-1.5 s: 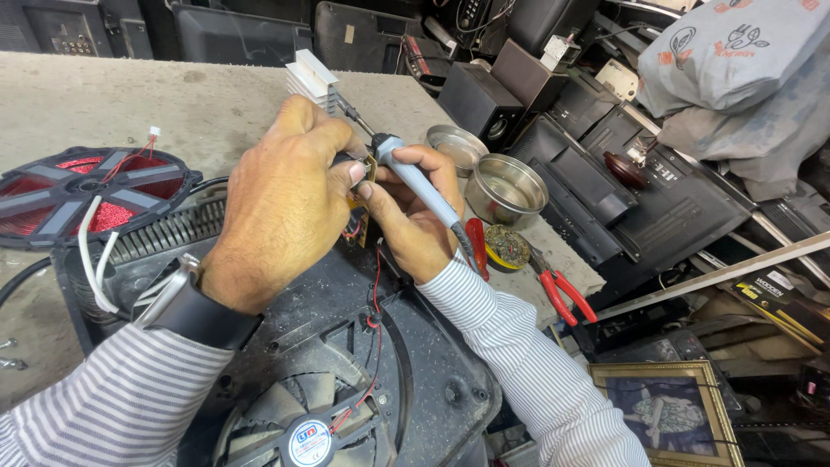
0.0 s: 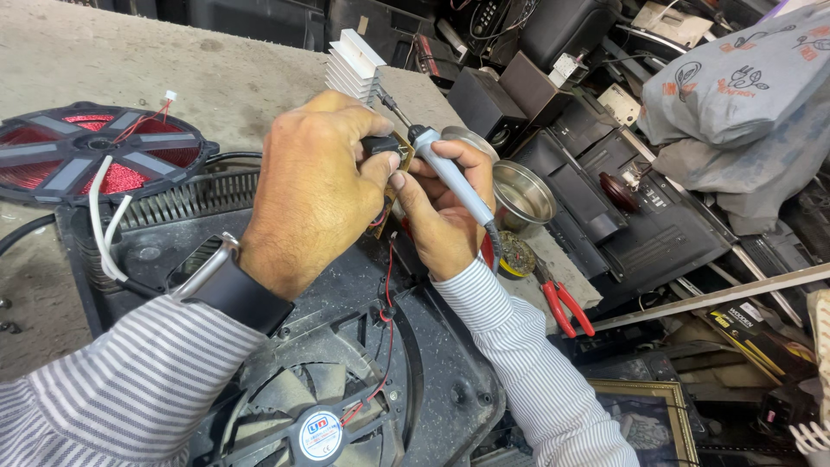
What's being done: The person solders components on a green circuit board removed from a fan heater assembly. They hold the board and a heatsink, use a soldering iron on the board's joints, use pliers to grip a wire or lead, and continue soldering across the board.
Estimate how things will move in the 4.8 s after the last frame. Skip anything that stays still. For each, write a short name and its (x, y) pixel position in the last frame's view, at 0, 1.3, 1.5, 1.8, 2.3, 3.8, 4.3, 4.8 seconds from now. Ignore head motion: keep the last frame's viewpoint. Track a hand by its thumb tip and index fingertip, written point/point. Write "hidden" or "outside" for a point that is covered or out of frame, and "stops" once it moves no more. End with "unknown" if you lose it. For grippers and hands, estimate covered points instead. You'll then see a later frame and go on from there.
green circuit board with heatsink: (393, 158) (293, 142) (293, 140) (335, 137) (375, 157) (444, 174) (434, 233) (434, 243)
blue-grey soldering iron: (428, 144) (356, 125) (357, 117) (399, 112) (466, 58) (497, 99) (546, 163) (530, 197)
left hand: (391, 160)/(386, 128) (292, 164)/(264, 134) (286, 161)/(262, 133) (323, 157)/(307, 116) (367, 190)/(316, 30) (441, 215)/(440, 143) (470, 273)/(525, 208) (479, 287)/(541, 230)
right hand: (399, 180)/(437, 147) (306, 181)/(359, 131) (301, 184)/(358, 125) (325, 179)/(399, 124) (380, 147)/(473, 80) (455, 168)/(504, 110) (547, 206)/(550, 169) (509, 270)/(539, 207)

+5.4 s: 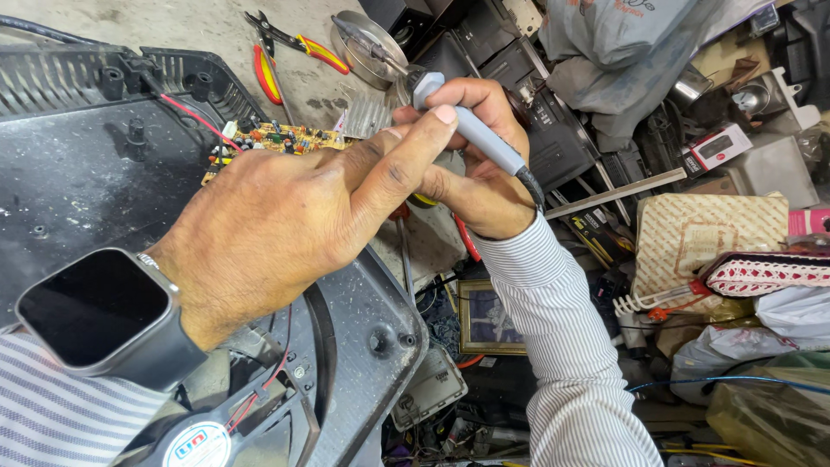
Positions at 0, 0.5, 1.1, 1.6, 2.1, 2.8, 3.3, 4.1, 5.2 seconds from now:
green circuit board with heatsink: (309, 143) (252, 147) (236, 155) (233, 154) (230, 154) (223, 139) (232, 142) (223, 144) (223, 148)
blue-grey soldering iron: (429, 91) (395, 122) (380, 142) (377, 143) (371, 143) (433, 104) (520, 208) (515, 217) (447, 257)
left hand: (363, 197)/(434, 115) (337, 213)/(409, 125) (310, 228)/(395, 144) (300, 228)/(389, 147) (299, 231)/(388, 153) (279, 212)/(350, 139) (256, 228)/(317, 149) (259, 226)/(355, 155) (292, 225)/(363, 164)
right hand: (407, 175)/(437, 109) (378, 192)/(401, 129) (357, 207)/(386, 151) (347, 212)/(382, 152) (343, 213)/(375, 153) (415, 170)/(437, 100) (534, 206)/(529, 201) (542, 225)/(526, 220) (462, 276)/(471, 250)

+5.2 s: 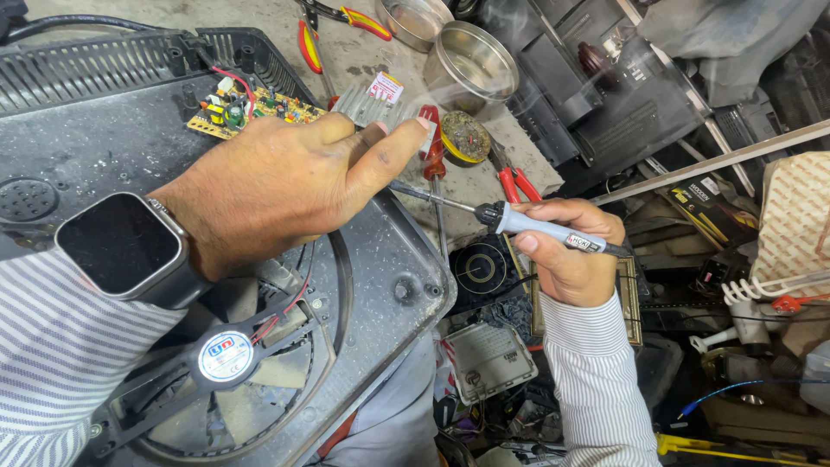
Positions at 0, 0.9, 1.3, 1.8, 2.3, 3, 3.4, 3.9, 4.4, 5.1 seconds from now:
green circuit board with heatsink: (288, 113) (288, 115) (289, 115) (288, 113) (286, 103) (312, 93) (310, 50) (217, 7) (210, 9) (215, 18)
blue-grey soldering iron: (508, 219) (511, 207) (511, 197) (512, 193) (510, 204) (503, 159) (509, 133) (419, 89) (386, 79) (393, 92)
left hand: (350, 183)/(411, 120) (343, 192)/(404, 133) (345, 193)/(388, 149) (346, 192)/(383, 151) (324, 184)/(374, 132) (325, 158)/(358, 107) (295, 84)/outside outside outside outside
right hand: (524, 238)/(534, 211) (534, 222)/(541, 202) (536, 211)/(542, 188) (542, 203)/(542, 183) (532, 222)/(543, 200) (532, 168)/(534, 149) (542, 153)/(543, 127) (447, 113)/(452, 89) (413, 99)/(416, 78) (416, 118)/(427, 96)

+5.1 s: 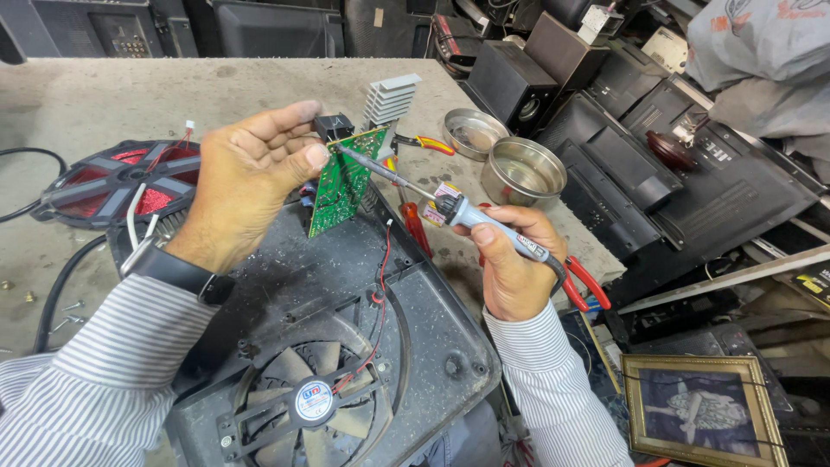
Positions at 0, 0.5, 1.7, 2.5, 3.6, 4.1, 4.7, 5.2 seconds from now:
blue-grey soldering iron: (464, 213) (447, 218) (449, 221) (448, 205) (450, 204) (449, 204) (451, 207) (496, 201)
right hand: (483, 231)/(492, 213) (467, 233)/(475, 219) (475, 235)/(475, 221) (479, 215)/(470, 207) (478, 213)/(468, 205) (478, 213)/(469, 206) (482, 213)/(471, 209) (536, 208)/(507, 206)

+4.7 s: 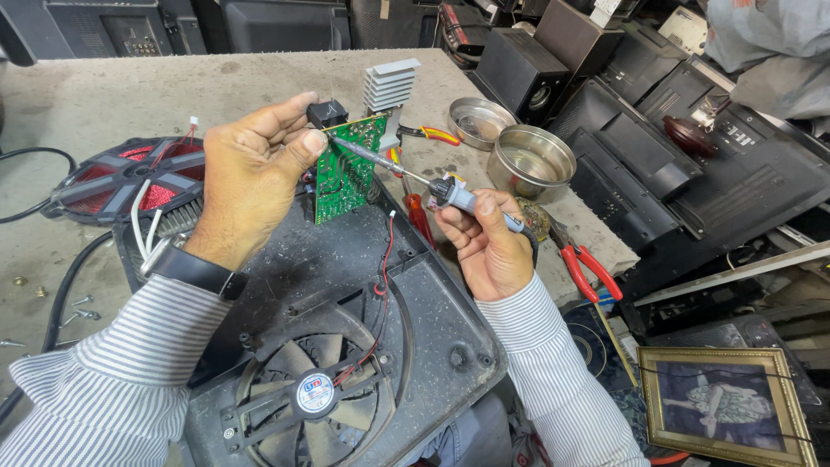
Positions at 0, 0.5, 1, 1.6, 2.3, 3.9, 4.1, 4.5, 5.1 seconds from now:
green circuit board with heatsink: (349, 163) (348, 161) (365, 176) (365, 184) (349, 186) (304, 203) (316, 199) (338, 210) (343, 201)
blue-grey soldering iron: (458, 196) (507, 189) (574, 111) (425, 54) (386, 46) (601, 321) (590, 325) (590, 325) hidden
left hand: (320, 138)/(315, 95) (320, 135)/(318, 93) (344, 172)/(353, 118) (353, 183)/(344, 149) (324, 180)/(329, 141) (263, 206)/(267, 200) (251, 211)/(257, 204) (283, 226)/(284, 203) (307, 223)/(297, 200)
right hand: (490, 201)/(479, 198) (546, 195)/(516, 194) (603, 162)/(575, 119) (434, 96)/(429, 55) (398, 84)/(389, 52) (647, 320)/(612, 315) (596, 325)/(563, 326) (459, 299)/(482, 257) (341, 260)/(372, 165)

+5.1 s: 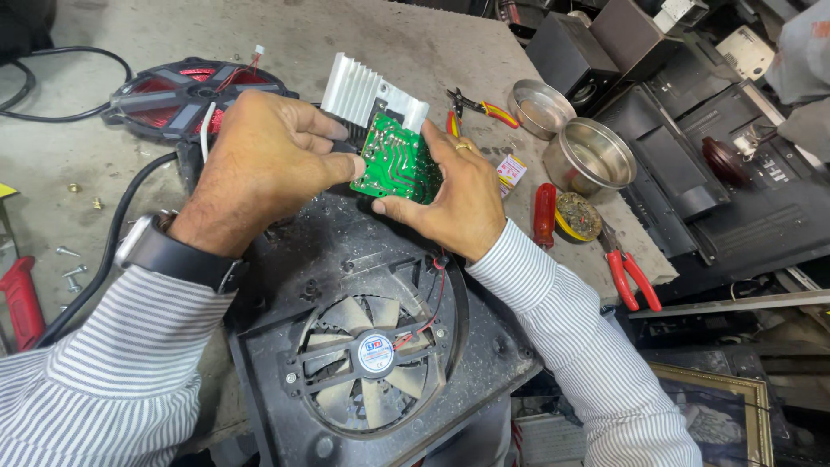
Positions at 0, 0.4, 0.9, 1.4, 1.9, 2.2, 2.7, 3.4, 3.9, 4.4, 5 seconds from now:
green circuit board with heatsink: (393, 153) (395, 158) (391, 158) (378, 171) (359, 196) (358, 197) (365, 184) (370, 179) (367, 185) (363, 190) (381, 177)
left hand: (354, 168)/(345, 142) (346, 164)/(348, 146) (350, 161)/(340, 143) (331, 195)/(318, 177) (303, 244)/(285, 218) (306, 237)/(287, 211) (325, 233)/(300, 214) (337, 228)/(309, 215) (325, 234)/(309, 217) (314, 239)/(302, 221) (347, 213)/(336, 200)
right hand: (378, 215)/(428, 121) (380, 221)/(428, 123) (375, 219)/(421, 125) (375, 233)/(392, 134) (376, 250)/(367, 156) (374, 251)/(370, 155) (370, 237)/(377, 147) (376, 240)/(379, 145) (373, 246)/(379, 149) (372, 247)/(377, 152) (385, 239)/(391, 138)

